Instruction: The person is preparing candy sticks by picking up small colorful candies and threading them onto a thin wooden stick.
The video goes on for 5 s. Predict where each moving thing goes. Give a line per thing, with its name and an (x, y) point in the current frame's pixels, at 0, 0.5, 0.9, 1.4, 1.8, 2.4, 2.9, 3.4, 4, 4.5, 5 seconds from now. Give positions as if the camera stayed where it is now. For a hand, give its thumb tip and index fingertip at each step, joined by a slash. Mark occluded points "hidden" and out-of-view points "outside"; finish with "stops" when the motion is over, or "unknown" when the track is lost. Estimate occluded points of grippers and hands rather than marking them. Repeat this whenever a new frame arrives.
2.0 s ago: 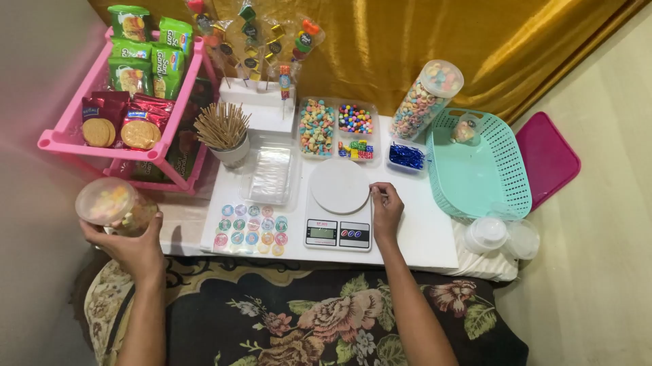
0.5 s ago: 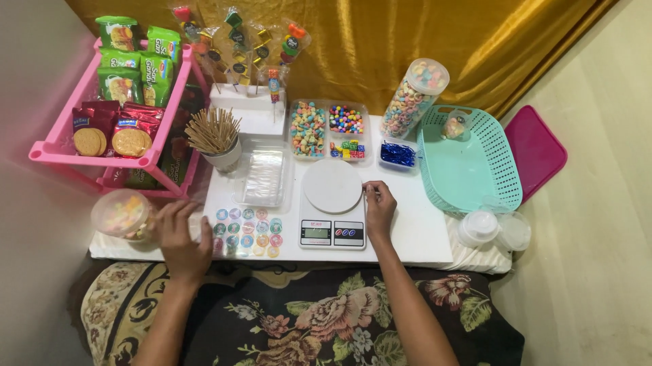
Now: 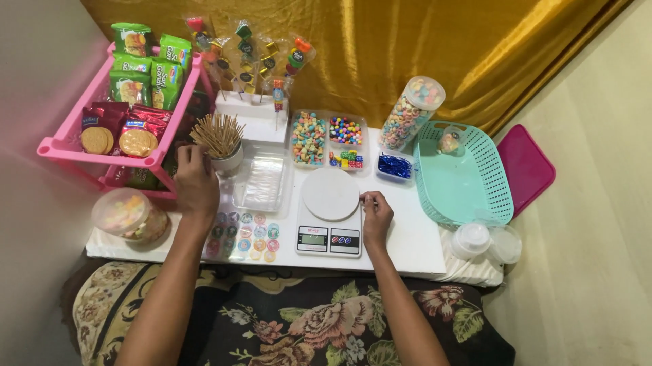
thin wooden stick: hidden hidden (354, 199) (377, 188) (378, 194) (365, 186) (346, 198) (345, 197) (345, 200) stops
yellow cube candy: hidden hidden hidden hidden hidden (324, 186) (324, 191) (322, 191) (323, 192) (323, 195) (327, 201)
left hand: (209, 159)/(209, 150) (246, 170)/(250, 177) (358, 201)/(356, 214) (337, 159)/(342, 156) (335, 151)/(337, 152) (324, 187)/(320, 188) (320, 189)/(327, 188) (326, 193)/(328, 187) (317, 192)/(326, 187) (323, 197)/(330, 187) (329, 207)/(333, 196)
right hand: (368, 196)/(359, 199) (371, 197)/(363, 197) (348, 203)/(347, 190) (390, 195)/(376, 187) (391, 196)/(375, 189) (391, 194)/(373, 189) (382, 201)/(363, 198) (383, 201)/(363, 198) (382, 202)/(361, 201) stops

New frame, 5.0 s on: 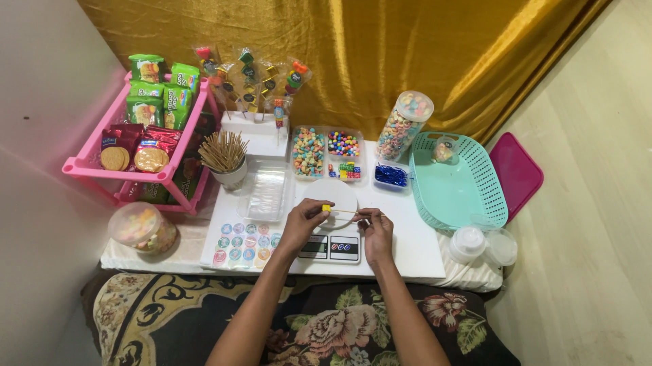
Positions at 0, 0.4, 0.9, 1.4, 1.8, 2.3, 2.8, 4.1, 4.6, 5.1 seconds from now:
yellow cube candy: (326, 207) (328, 210) (330, 212) (330, 212) (330, 212) (333, 206) (331, 209) (334, 212) stops
left hand: (328, 213)/(332, 203) (331, 216)/(334, 205) (332, 218)/(335, 206) (333, 219)/(336, 206) (333, 220)/(337, 206) (331, 216)/(330, 200) (330, 216)/(331, 204) (332, 219)/(334, 209) (335, 220)/(335, 209) (336, 223)/(337, 211)
right hand: (379, 207)/(360, 210) (378, 207)/(360, 211) (375, 208)/(357, 213) (372, 208)/(354, 212) (370, 207)/(353, 212) (371, 207)/(362, 205) (369, 208)/(360, 207) (363, 210)/(353, 210) (366, 209)/(356, 207) (341, 228)/(340, 210)

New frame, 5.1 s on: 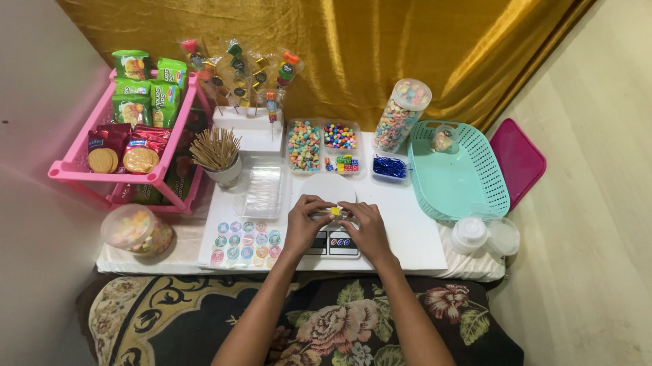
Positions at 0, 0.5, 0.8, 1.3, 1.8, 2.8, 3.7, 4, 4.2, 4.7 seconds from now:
thin wooden stick: (337, 211) (358, 199) (358, 201) (356, 202) (356, 201) (349, 205) (347, 209) stops
yellow cube candy: (335, 210) (362, 201) (362, 203) (360, 204) (360, 203) (357, 207) (354, 210) stops
left hand: (334, 219)/(334, 206) (335, 211)/(323, 193) (336, 187)/(336, 178) (333, 154)/(333, 154) (335, 161)/(333, 160) (329, 205)/(334, 194) (329, 209)/(332, 201) (329, 209)/(333, 201) (331, 212)/(334, 203) (333, 214)/(335, 204)
right hand: (339, 223)/(337, 205) (368, 208)/(366, 205) (367, 208)/(367, 206) (368, 209)/(366, 208) (367, 208)/(365, 207) (363, 210)/(362, 210) (361, 211)/(359, 210) stops

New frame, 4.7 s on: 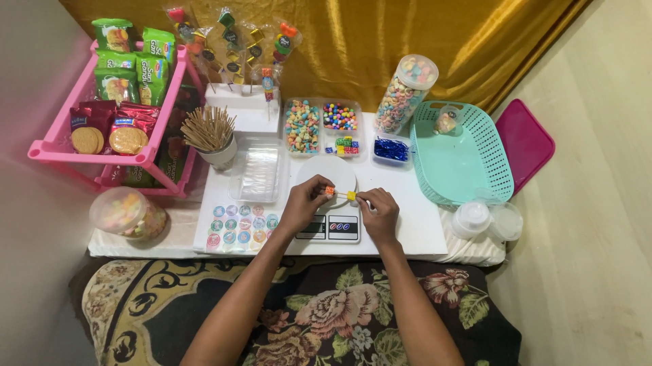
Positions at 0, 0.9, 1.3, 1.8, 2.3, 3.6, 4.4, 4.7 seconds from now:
orange cube candy: (329, 190) (335, 194) (334, 194) (340, 190) stops
left hand: (331, 198)/(333, 187) (337, 202)/(338, 191) (338, 203)/(338, 190) (338, 201)/(337, 181) (333, 192)/(330, 180) (349, 141)/(353, 144) (344, 139)/(345, 142) (340, 140)/(343, 146)

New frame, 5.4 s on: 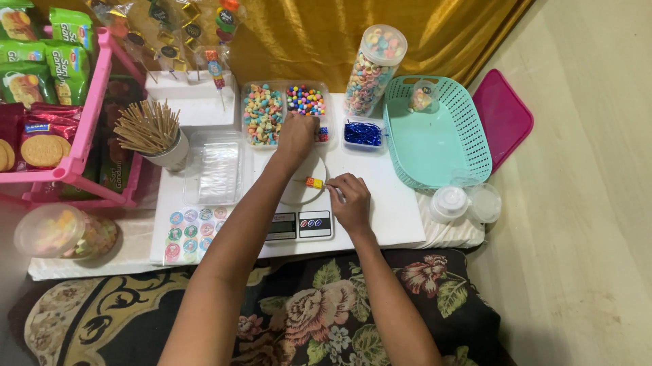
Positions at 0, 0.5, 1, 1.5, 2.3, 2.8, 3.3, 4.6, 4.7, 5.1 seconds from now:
red cube candy: hidden hidden hidden (288, 166) (283, 179) (289, 183) (291, 183) (294, 187) stops
left hand: (314, 133)/(315, 134) (311, 133)/(318, 132) (301, 125)/(313, 117) (288, 172)/(291, 159) (281, 181)/(285, 172) (287, 183)/(290, 177) (290, 187)/(293, 178) (293, 192)/(297, 181) stops

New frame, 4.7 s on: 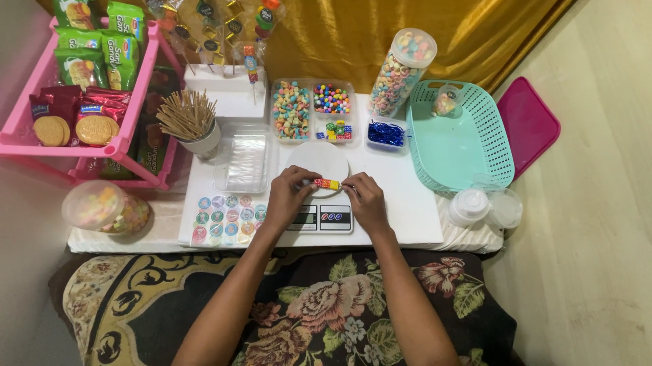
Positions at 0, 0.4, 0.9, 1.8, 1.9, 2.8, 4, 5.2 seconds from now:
left hand: (316, 187)/(320, 176) (317, 188)/(321, 178) (319, 188)/(323, 178) (318, 190)/(322, 178) (317, 189)/(321, 178) (318, 190)/(321, 175) (334, 122)/(337, 123) (307, 169)/(303, 169)

